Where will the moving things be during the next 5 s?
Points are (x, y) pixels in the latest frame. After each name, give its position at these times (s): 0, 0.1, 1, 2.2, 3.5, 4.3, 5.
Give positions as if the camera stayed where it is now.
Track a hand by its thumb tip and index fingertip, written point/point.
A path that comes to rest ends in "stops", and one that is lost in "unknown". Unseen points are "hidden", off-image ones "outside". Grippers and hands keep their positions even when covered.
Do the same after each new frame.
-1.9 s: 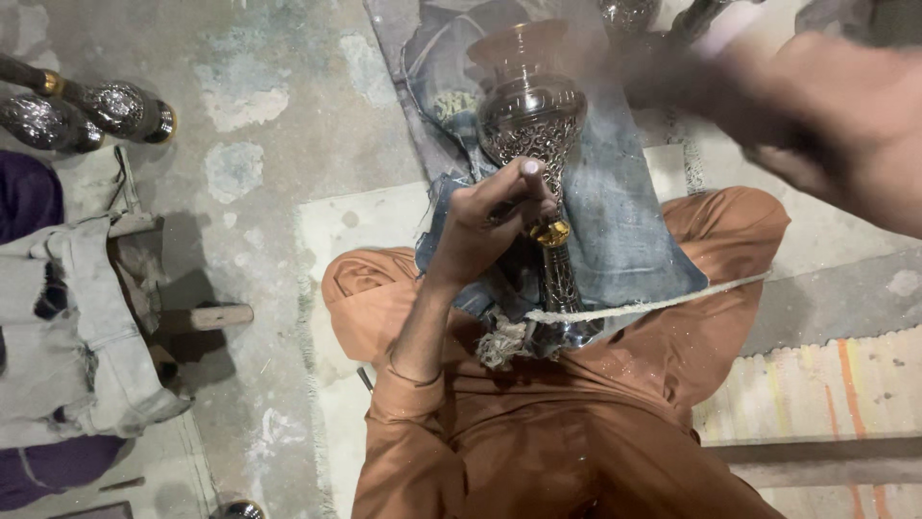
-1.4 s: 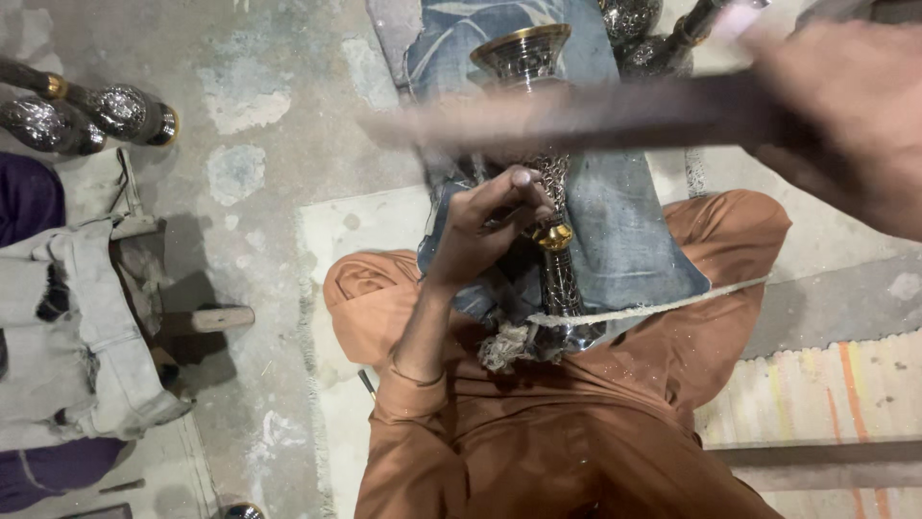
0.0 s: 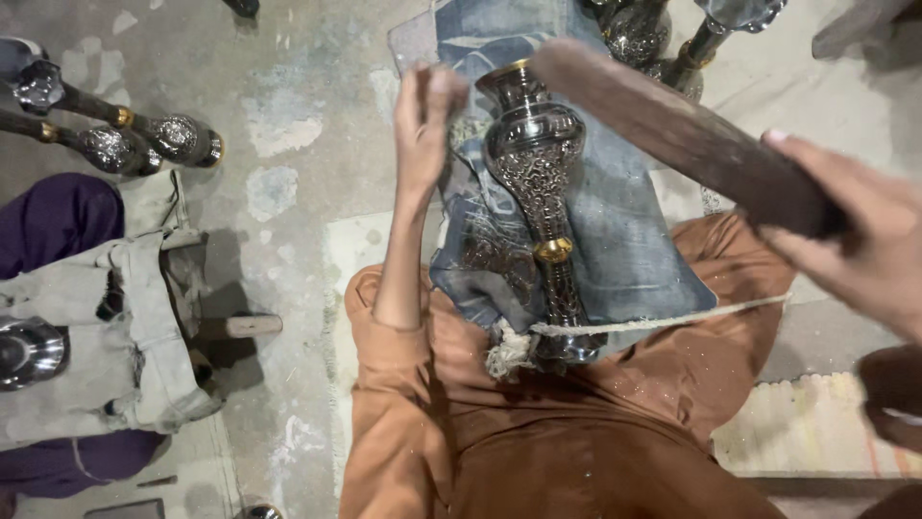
flat dark wooden mallet stick: (689, 137) (692, 145) (686, 163) (721, 136) (708, 115) (644, 147) (614, 151)
small brown-handled engraving chisel: (424, 89) (449, 80) (455, 119) (568, 188) (560, 193) (549, 194) (539, 199)
left hand: (448, 69)/(456, 60) (487, 60)/(481, 63) (476, 134)/(458, 92) (567, 211)/(586, 157) (562, 219)/(564, 163) (558, 217)/(557, 188) (552, 218)/(555, 194)
right hand: (768, 228)/(783, 140) (744, 251)/(765, 169) (695, 267)/(710, 243) (744, 227)/(804, 136) (771, 202)/(768, 108) (767, 176)/(718, 116) (767, 167)/(682, 114)

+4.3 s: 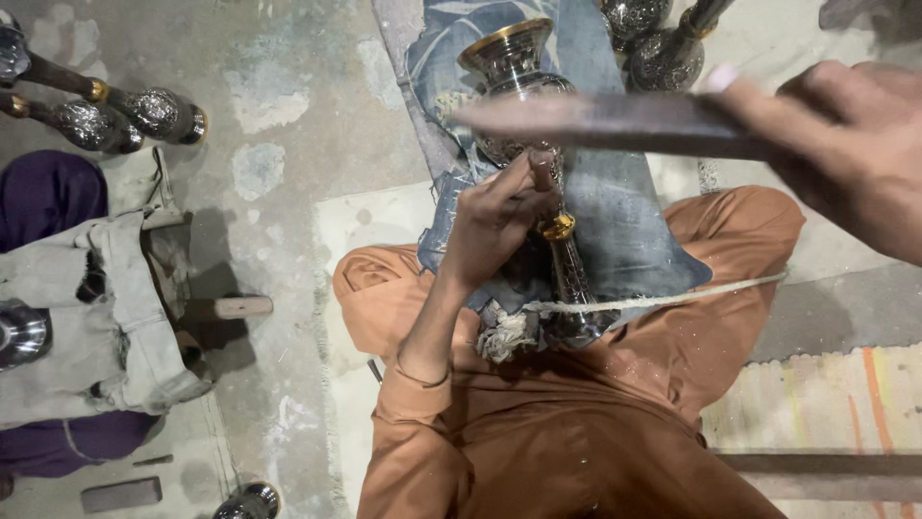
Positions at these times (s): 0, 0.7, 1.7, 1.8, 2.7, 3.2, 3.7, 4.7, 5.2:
flat dark wooden mallet stick: (641, 124) (610, 128) (612, 141) (620, 126) (592, 191) (590, 182) (689, 152) (749, 108) (655, 144)
small brown-handled engraving chisel: (543, 173) (533, 178) (467, 177) (398, 143) (437, 20) (431, 28) (557, 159) stops
left hand: (553, 197)/(551, 166) (547, 198)/(550, 173) (498, 180)/(496, 165) (428, 153)/(370, 126) (499, 7)/(464, 17) (453, 60)/(431, 11) (565, 192)/(575, 128) (550, 186)/(577, 135) (553, 186)/(574, 127)
right hand: (766, 154)/(718, 91) (766, 145)/(681, 88) (757, 151)/(684, 89) (749, 171)/(717, 86) (605, 287)/(590, 238) (611, 286)/(599, 242) (677, 248)/(694, 208) (705, 201)/(757, 117) (722, 206)/(750, 126)

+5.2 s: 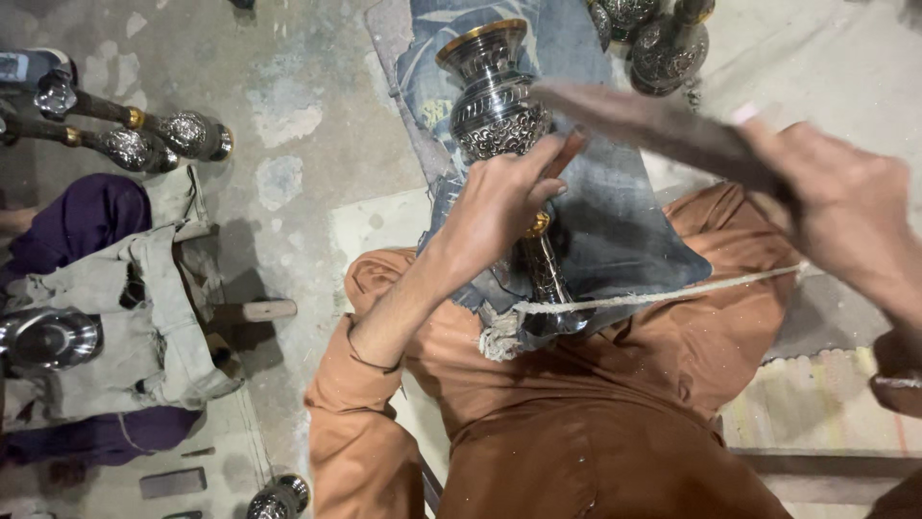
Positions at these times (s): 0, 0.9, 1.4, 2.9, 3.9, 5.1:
flat dark wooden mallet stick: (670, 133) (713, 101) (745, 48) (617, 116) (711, 111) (701, 117)
small brown-handled engraving chisel: (563, 159) (564, 159) (558, 163) (541, 180) (421, 28) (563, 148)
left hand: (561, 183)/(579, 122) (573, 183)/(577, 138) (565, 186)/(565, 142) (559, 192)/(553, 184) (480, 10)/(454, 16) (570, 184)/(567, 119)
right hand: (747, 194)/(771, 108) (778, 159)/(777, 72) (760, 137)/(758, 28) (762, 96)/(657, 52) (711, 226)/(731, 171) (721, 227)/(745, 181)

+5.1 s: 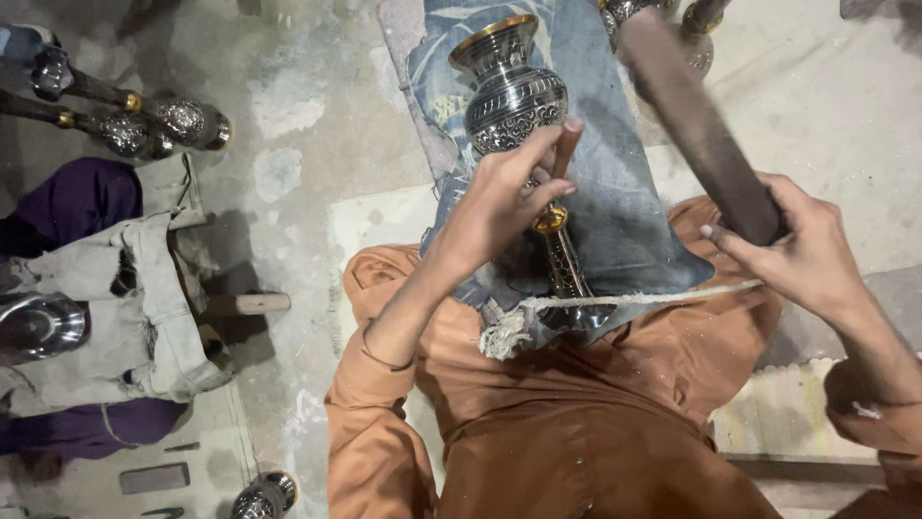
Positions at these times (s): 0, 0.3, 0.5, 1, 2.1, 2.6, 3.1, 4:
flat dark wooden mallet stick: (699, 127) (695, 144) (712, 130) (746, 93) (739, 85) (677, 110) (667, 105) (635, 109)
small brown-handled engraving chisel: (565, 151) (570, 155) (565, 158) (576, 150) (573, 158) (572, 166) (566, 167) (548, 171)
left hand: (571, 188)/(570, 122) (568, 184)/(580, 124) (568, 186)/(583, 123) (577, 181)/(593, 111) (579, 187)/(573, 125) (579, 192)/(577, 140) (573, 194)/(577, 139) (571, 192)/(564, 162)
right hand: (715, 236)/(739, 192) (736, 230)/(758, 177) (752, 216)/(771, 156) (814, 160)/(850, 66) (778, 145)/(802, 39) (788, 137)/(784, 32) (798, 114)/(738, 23) (783, 92)/(689, 35)

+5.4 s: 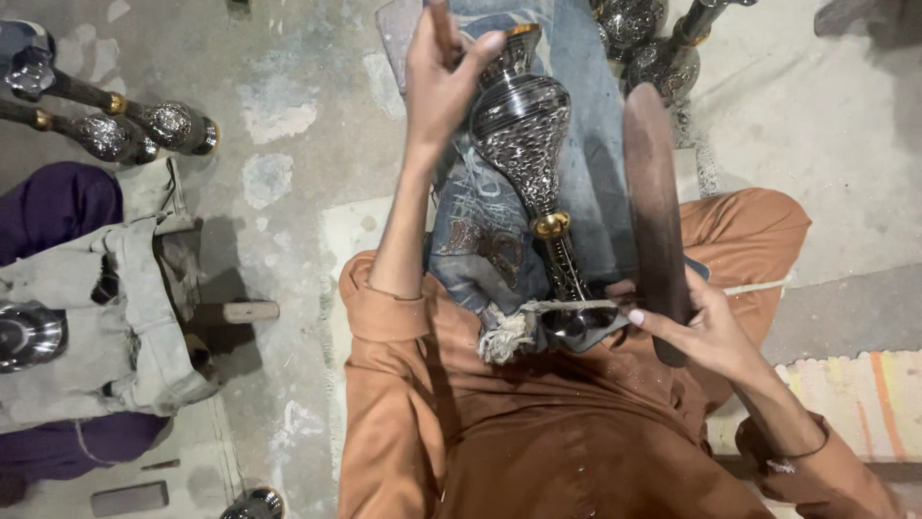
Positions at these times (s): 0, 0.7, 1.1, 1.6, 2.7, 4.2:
flat dark wooden mallet stick: (655, 223) (689, 186) (670, 163) (676, 155) (663, 143) (685, 88)
small brown-handled engraving chisel: (442, 32) (504, 113) (562, 159) (570, 163) (561, 171) (558, 176)
left hand: (504, 21)/(468, 28) (523, 132)/(515, 84) (563, 187)/(573, 126) (561, 188)/(588, 135) (557, 195)/(571, 136) (561, 200)/(565, 166)
right hand: (637, 314)/(633, 266) (674, 275)/(671, 246) (683, 262)/(698, 192) (712, 241)/(727, 157) (744, 195)/(728, 123) (747, 151)/(722, 60)

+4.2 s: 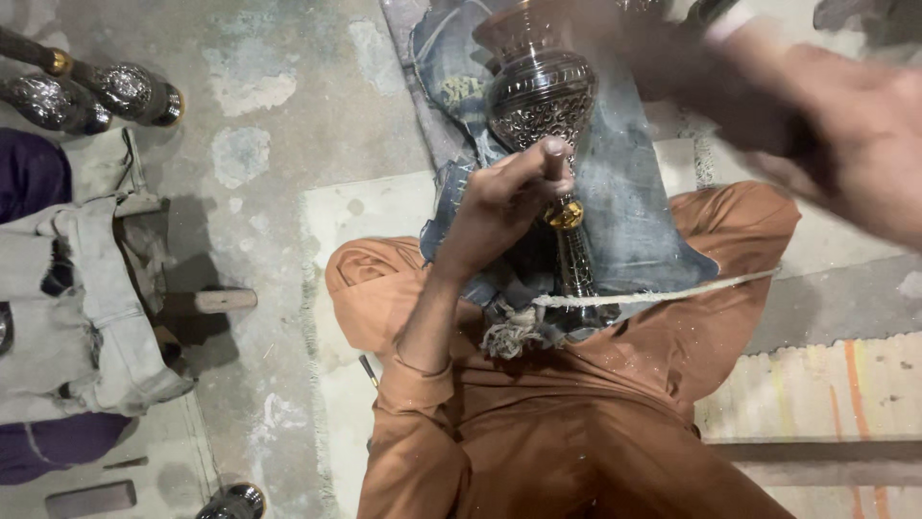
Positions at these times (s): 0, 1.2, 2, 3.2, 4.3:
flat dark wooden mallet stick: (691, 75) (607, 107) (521, 86) (680, 145) (633, 203)
small brown-handled engraving chisel: (553, 161) (554, 171) (535, 179) (504, 200) (532, 262)
left hand: (555, 187)/(561, 152) (571, 191)/(561, 186) (553, 196)/(544, 182) (537, 226)/(526, 200) (535, 281)/(535, 241)
right hand: (747, 143)/(733, 48) (727, 115)/(658, 33) (720, 125)/outside (698, 249)/(705, 184) (717, 247)/(710, 184)

